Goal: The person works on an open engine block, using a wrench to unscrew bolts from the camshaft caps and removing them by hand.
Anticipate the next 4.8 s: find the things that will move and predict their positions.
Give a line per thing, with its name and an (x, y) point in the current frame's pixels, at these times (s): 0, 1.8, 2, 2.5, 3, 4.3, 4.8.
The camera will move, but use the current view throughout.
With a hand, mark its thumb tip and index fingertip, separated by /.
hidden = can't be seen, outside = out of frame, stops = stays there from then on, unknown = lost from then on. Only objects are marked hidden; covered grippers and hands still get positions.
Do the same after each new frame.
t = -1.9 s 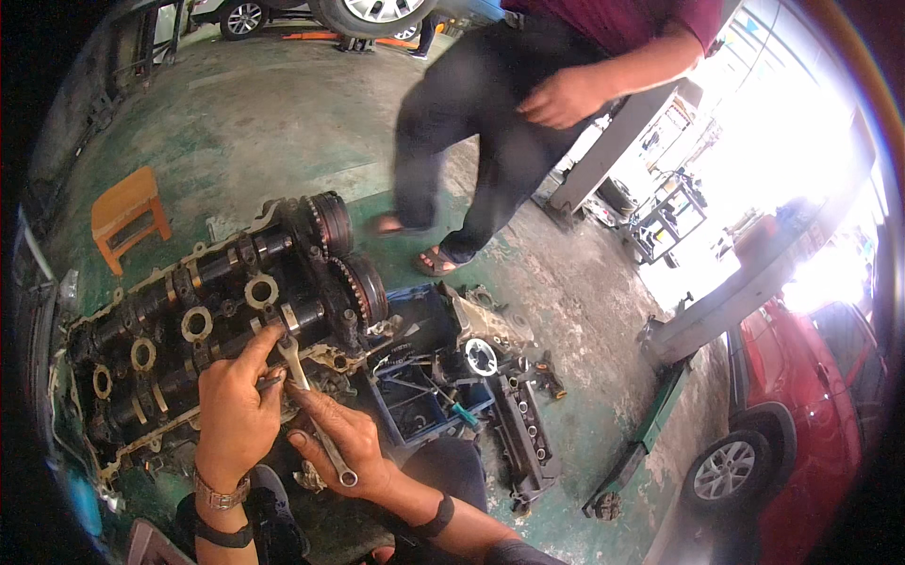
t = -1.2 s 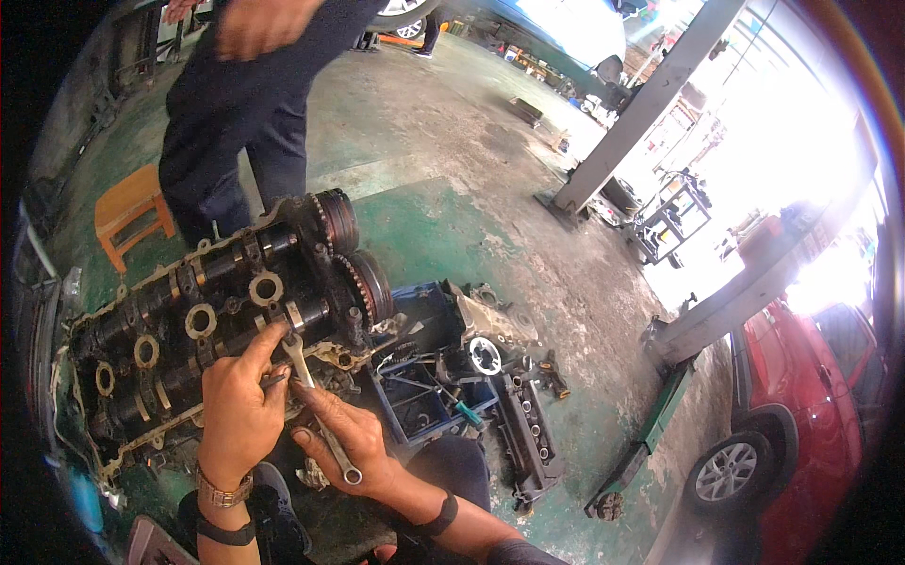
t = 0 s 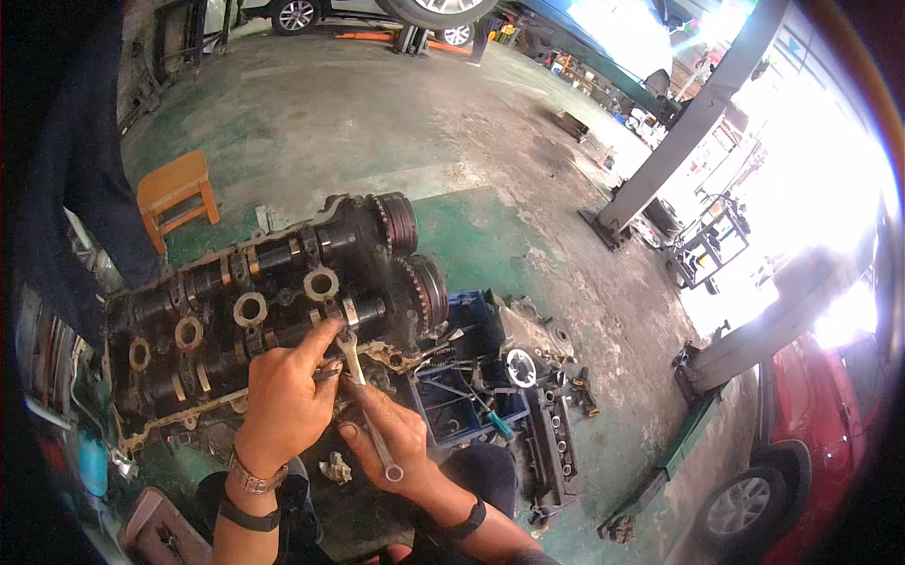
silver combination wrench: (366, 408) (366, 408) (366, 407) (387, 397) (453, 399) (419, 407) (416, 410)
dark camshaft cap bolt: (325, 374) (327, 374) (327, 373) (313, 373) (301, 347) hidden hidden
left hand: (335, 371)/(337, 321) (336, 373)/(337, 320) (335, 372)/(337, 319) (329, 370)/(326, 326) (328, 340)/(320, 320) (328, 331)/(312, 320) (321, 328)/(308, 318)
right hand: (344, 425)/(351, 377) (346, 419)/(352, 376) (343, 422)/(351, 377) (388, 420)/(374, 373) (472, 420)/(422, 370) (406, 409)/(400, 400) (396, 414)/(392, 407)

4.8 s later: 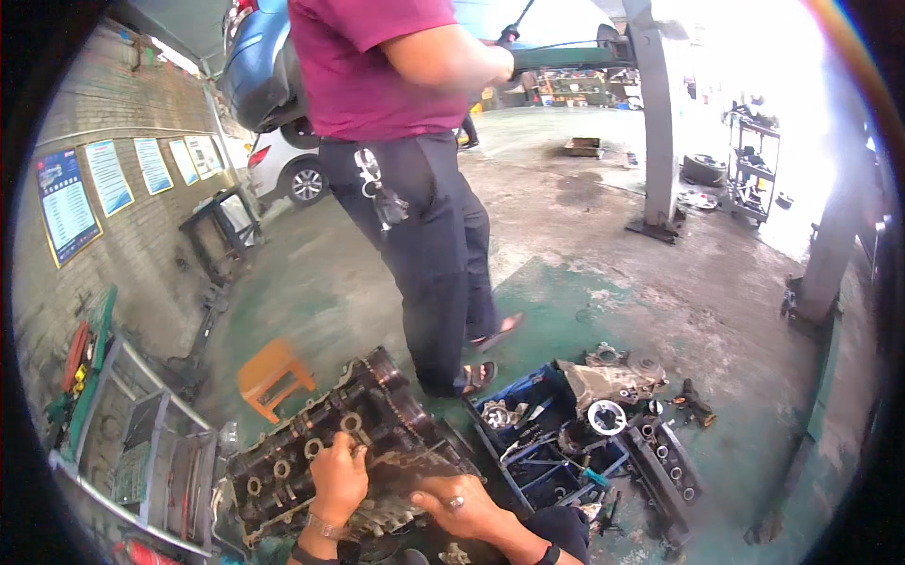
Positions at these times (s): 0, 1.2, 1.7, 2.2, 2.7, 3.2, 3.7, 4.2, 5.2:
silver combination wrench: (436, 493) hidden hidden hidden hidden hidden hidden hidden outside
left hand: (363, 450)/(352, 446) (363, 453)/(361, 442) (360, 456)/(360, 447) (348, 463)/(345, 455) (343, 461)/(336, 450) (355, 453)/(343, 446) (355, 455)/(345, 449) (358, 458)/(348, 458) (370, 474)/(361, 461)
right hand: (410, 497)/(421, 493) outside outside outside/(396, 561) outside/(388, 562) outside/(386, 562) outside outside outside

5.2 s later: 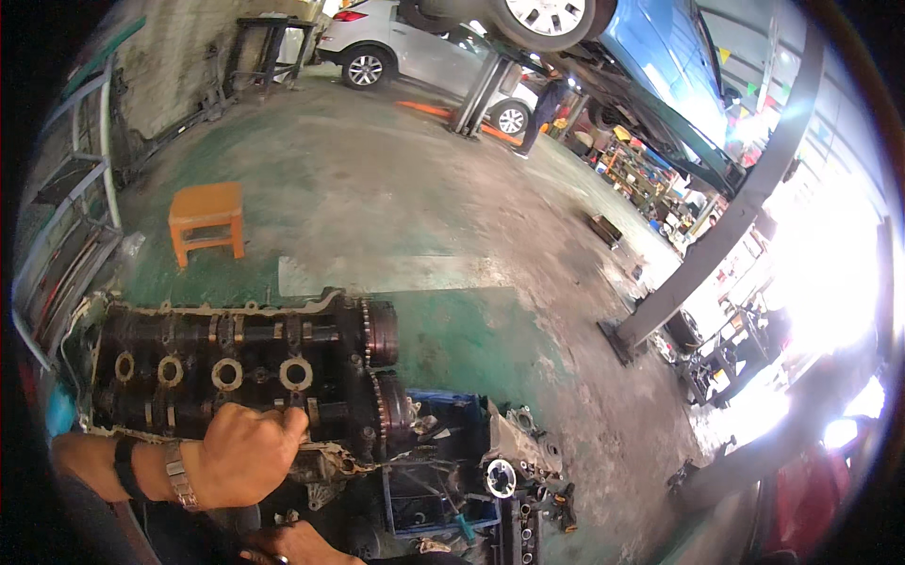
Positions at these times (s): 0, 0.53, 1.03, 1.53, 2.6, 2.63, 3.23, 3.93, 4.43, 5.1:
silver combination wrench: (271, 555) (286, 547) (318, 531) (371, 520) hidden hidden hidden hidden hidden (657, 525)
left hand: (289, 447)/(285, 427) (296, 455)/(316, 418) (299, 453)/(311, 417) (318, 454)/(315, 436) (103, 201)/(99, 215) (96, 200)/(92, 213) unknown
right hand: (249, 560)/(269, 550) (262, 550)/(271, 540) (291, 533)/(294, 532) (335, 512)/(331, 514) (620, 442)/(619, 419) (635, 435)/(634, 412) (340, 376)/(348, 369) (354, 352)/(357, 359) (425, 322)/(420, 337) (676, 533)/(665, 530)

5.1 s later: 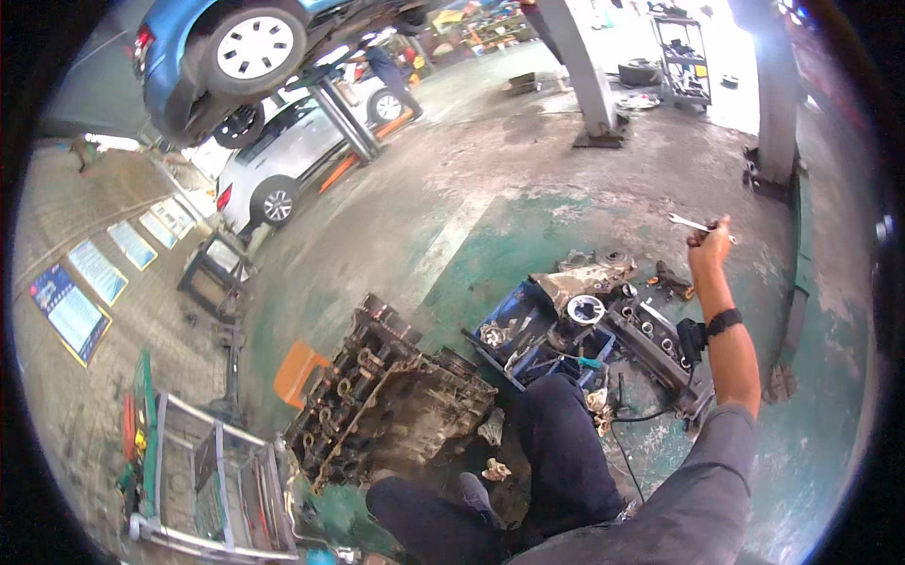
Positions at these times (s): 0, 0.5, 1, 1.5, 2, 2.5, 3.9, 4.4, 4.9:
silver combination wrench: (701, 227) (602, 237) (442, 366) (453, 354) (440, 381) (420, 379) (420, 382) (419, 393) (427, 384)
right hand: (727, 217)/(712, 225) (628, 201)/(617, 225) (452, 308)/(448, 347) (465, 325)/(456, 343) (446, 362)/(443, 375) (430, 380)/(428, 374) (426, 383)/(426, 379) (424, 407)/(418, 390) (435, 389)/(431, 384)

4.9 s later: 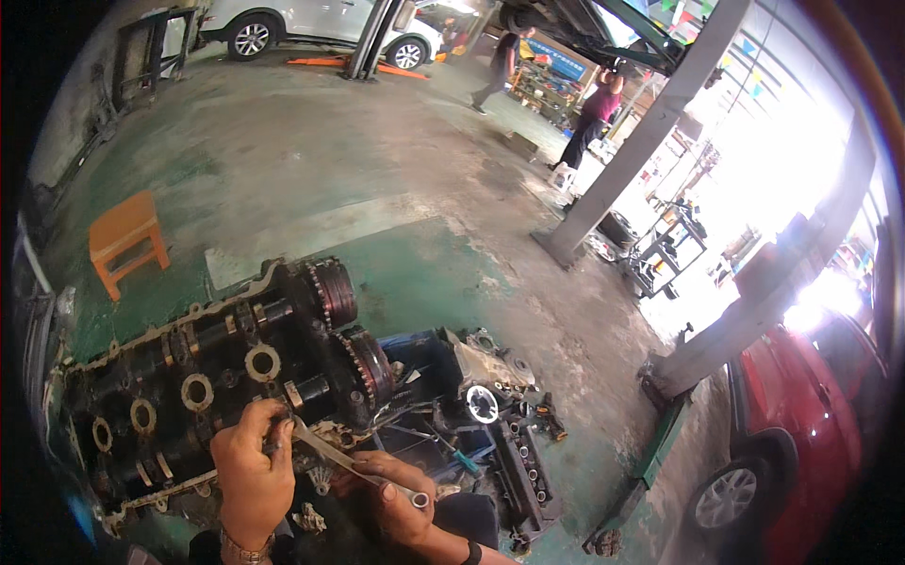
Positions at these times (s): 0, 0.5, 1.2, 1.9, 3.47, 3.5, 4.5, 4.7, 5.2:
silver combination wrench: (356, 465) (355, 467) (350, 462) (354, 454) (348, 473) (348, 470) (326, 483) stops
right hand: (381, 488)/(355, 460) (385, 493)/(353, 465) (382, 482)/(352, 451) (388, 465)/(359, 445) (377, 501)/(357, 474) (381, 500)/(359, 474) (326, 533)/(324, 485) (323, 531)/(324, 485) (315, 533)/(301, 492)

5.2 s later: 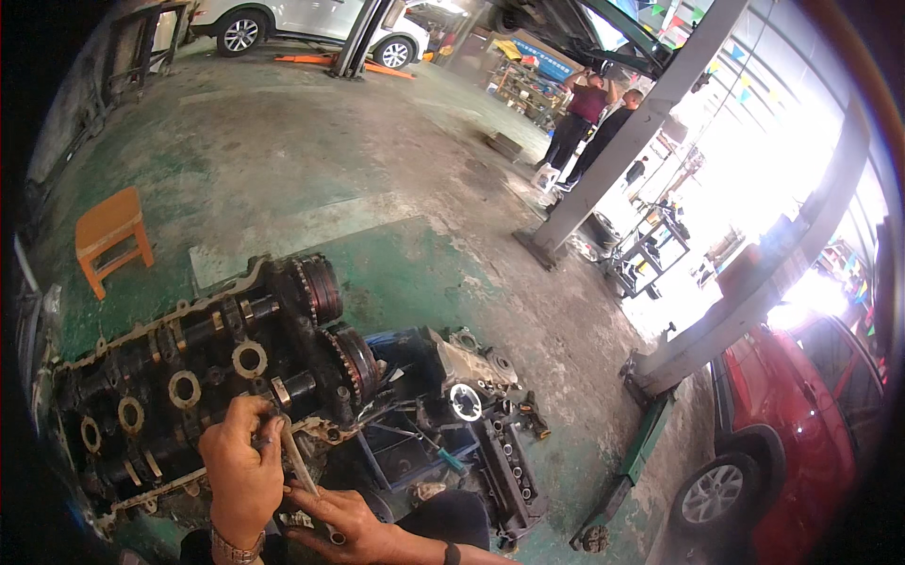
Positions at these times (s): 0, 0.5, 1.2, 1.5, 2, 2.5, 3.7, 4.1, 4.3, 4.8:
silver combination wrench: (307, 482) (323, 476) (305, 481) (303, 479) (312, 478) (311, 478) (322, 466) (329, 474) (325, 475) (314, 475)
right hand: (304, 532)/(289, 490) (321, 521)/(313, 481) (306, 540)/(295, 481) (303, 538)/(290, 484) (309, 530)/(303, 485) (308, 529)/(303, 486) (336, 521)/(322, 494) (337, 522)/(322, 491) (334, 526)/(320, 491) (321, 538)/(307, 487)

